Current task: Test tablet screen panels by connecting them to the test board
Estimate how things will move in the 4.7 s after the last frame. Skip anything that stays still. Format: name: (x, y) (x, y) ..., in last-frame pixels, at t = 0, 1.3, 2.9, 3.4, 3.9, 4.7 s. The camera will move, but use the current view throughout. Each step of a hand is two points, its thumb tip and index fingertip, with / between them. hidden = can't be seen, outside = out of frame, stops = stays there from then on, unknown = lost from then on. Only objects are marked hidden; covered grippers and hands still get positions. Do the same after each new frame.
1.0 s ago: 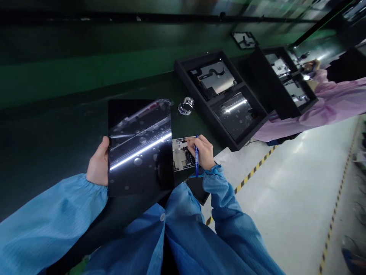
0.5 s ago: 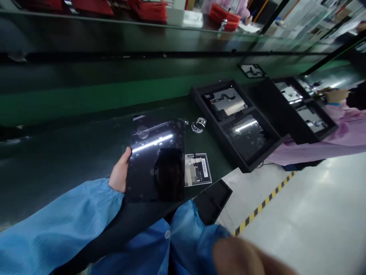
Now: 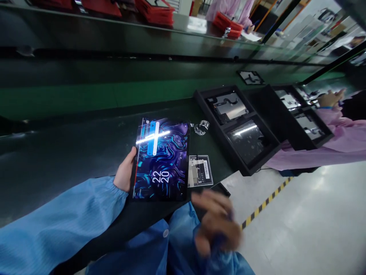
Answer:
tablet screen panel: (161, 159) (167, 161) (168, 167) (163, 168) (173, 167) (167, 163)
blue pen: (217, 243) (209, 154) (206, 145) (198, 134) (204, 135) (175, 180)
left hand: (139, 149)/(154, 149) (142, 152)/(157, 154) (144, 153)/(157, 154) (144, 151)/(156, 152) (150, 149)/(161, 150) (148, 154)/(158, 150)
right hand: (181, 212)/(187, 204) (199, 131)/(201, 139) (189, 141)/(198, 120) (189, 123)/(187, 121) (194, 121)/(189, 122) (159, 189)/(155, 168)

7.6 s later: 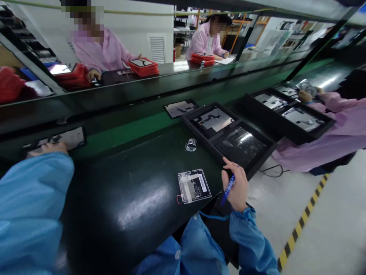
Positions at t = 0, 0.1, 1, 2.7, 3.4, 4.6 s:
tablet screen panel: (240, 146) (240, 146) (249, 148) (157, 179) (160, 171) (155, 175)
blue pen: (228, 189) (244, 191) (244, 179) (212, 203) (179, 193) (171, 162)
test circuit board: (194, 186) (194, 186) (194, 186) (197, 171) (191, 168) (191, 168)
right hand: (223, 171)/(222, 168) (241, 174)/(243, 168) (245, 176)/(261, 172) (199, 179)/(196, 182) (158, 188)/(167, 195) (153, 162)/(163, 158)

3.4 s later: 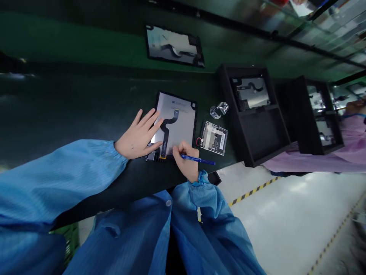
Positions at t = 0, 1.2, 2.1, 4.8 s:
tablet screen panel: (173, 127) (174, 129) (174, 128) (183, 137)
blue pen: (198, 160) (207, 123) (215, 155) (203, 166)
test circuit board: (214, 137) (214, 137) (214, 151) (215, 153)
left hand: (162, 141)/(164, 119) (172, 120)/(176, 112) (196, 141)/(195, 140) (158, 137)/(151, 103)
right hand: (174, 146)/(182, 156) (185, 113)/(196, 113) (209, 141)/(205, 137) (191, 158)/(200, 142)

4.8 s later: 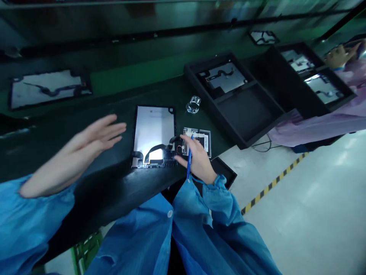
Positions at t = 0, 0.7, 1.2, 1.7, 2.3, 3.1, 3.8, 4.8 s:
tablet screen panel: (154, 136) (162, 128) (178, 135) (149, 135) (154, 135) (155, 132) (158, 136) (162, 145)
blue pen: (189, 159) (212, 161) (209, 143) (207, 145) (206, 144) (179, 146) (186, 128) (185, 92)
left hand: (120, 139)/(117, 115) (141, 112)/(158, 114) (147, 127)/(155, 126) (129, 131)/(136, 126) (131, 129)/(141, 128) (131, 132)/(144, 128) (134, 131)/(148, 131) (141, 134)/(152, 133)
right hand: (176, 155)/(180, 137) (195, 150)/(194, 130) (194, 130)/(199, 114) (205, 133)/(201, 138) (199, 131)/(198, 127) (166, 141)/(186, 117) (171, 114)/(177, 121) (158, 74)/(164, 88)

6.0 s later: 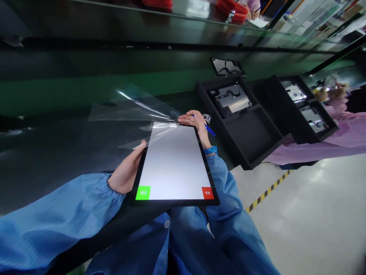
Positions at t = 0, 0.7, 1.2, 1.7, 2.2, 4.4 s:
tablet screen panel: (174, 162) (169, 156) (167, 160) (165, 160) (163, 160) (68, 73)
blue pen: (209, 130) (179, 163) (218, 167) (212, 164) (210, 163) (226, 172)
left hand: (149, 142)/(164, 142) (149, 144)/(162, 144) (144, 148)/(151, 150) unknown
right hand: (195, 110)/(189, 115) (166, 180)/(162, 145) (210, 150)/(205, 148) (208, 152)/(203, 151) (202, 153)/(200, 151) (225, 154)/(220, 160)

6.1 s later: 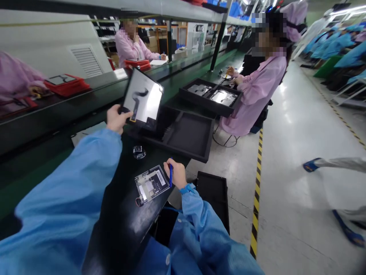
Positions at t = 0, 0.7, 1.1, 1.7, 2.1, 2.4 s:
tablet screen panel: (142, 99) (96, 200) (108, 198) (114, 191) stops
blue pen: (171, 175) (158, 180) (150, 196) (130, 206) (131, 201) (121, 185)
test circuit board: (152, 184) (150, 172) stops
left hand: (130, 114)/(121, 110) (86, 218)/(79, 208) (80, 214)/(81, 204) (109, 206)/(100, 184) stops
right hand: (164, 162)/(166, 169) (146, 186)/(148, 171) (130, 186)/(133, 186) (109, 212)/(119, 214) (109, 204)/(121, 206) (102, 183)/(103, 183)

